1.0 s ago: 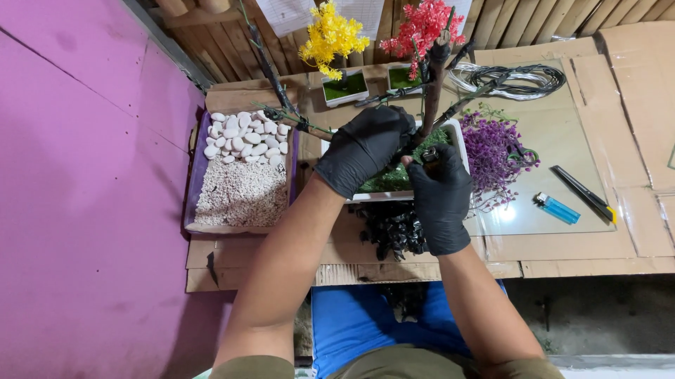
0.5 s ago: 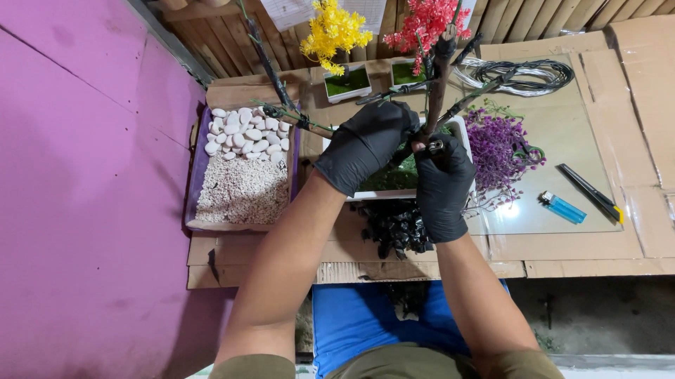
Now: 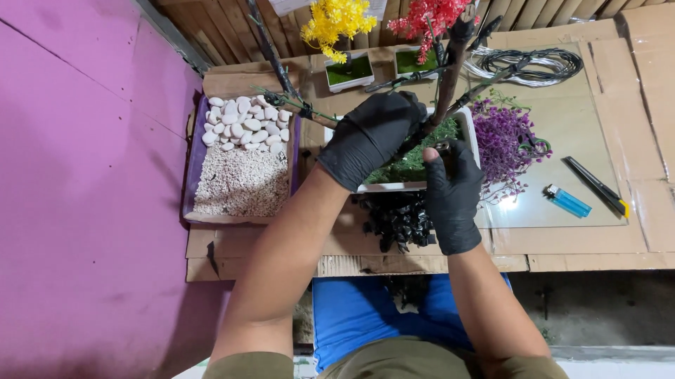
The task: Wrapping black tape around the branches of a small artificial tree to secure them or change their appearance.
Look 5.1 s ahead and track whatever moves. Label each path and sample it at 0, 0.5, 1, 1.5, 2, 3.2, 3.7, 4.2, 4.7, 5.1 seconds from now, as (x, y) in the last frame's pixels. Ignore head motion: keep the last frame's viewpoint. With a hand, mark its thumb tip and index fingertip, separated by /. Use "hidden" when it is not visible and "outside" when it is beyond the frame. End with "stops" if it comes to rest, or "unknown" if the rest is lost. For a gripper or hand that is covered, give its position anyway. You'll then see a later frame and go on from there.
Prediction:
yellow lighter: (444, 152) (440, 158) (441, 160) (440, 155) (438, 151) (486, 182) (448, 189) (478, 215) (504, 212) (528, 244)
left hand: (426, 131)/(414, 123) (426, 134)/(415, 125) (428, 132)/(417, 124) (428, 132)/(418, 124) (428, 128)/(419, 120) (427, 118)/(422, 106) (414, 149)/(417, 110) (307, 207)/(383, 151) (362, 262)/(420, 201) (357, 222)/(387, 172)
right hand: (424, 147)/(437, 145) (420, 153)/(436, 156) (427, 159)/(446, 152) (422, 151)/(448, 150) (415, 146)/(444, 146) (459, 172)/(483, 166) (427, 188)/(436, 169) (455, 212)/(472, 192) (498, 218)/(503, 201) (407, 329)/(426, 305)

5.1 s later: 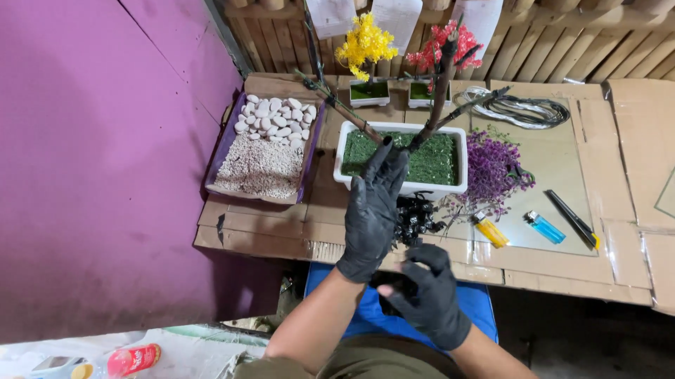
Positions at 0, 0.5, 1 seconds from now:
left hand: (356, 177)/(385, 147) (380, 167)/(400, 143) (316, 202)/(372, 135)
right hand: (383, 287)/(402, 265) (367, 298)/(368, 297) (371, 306)/(371, 300)

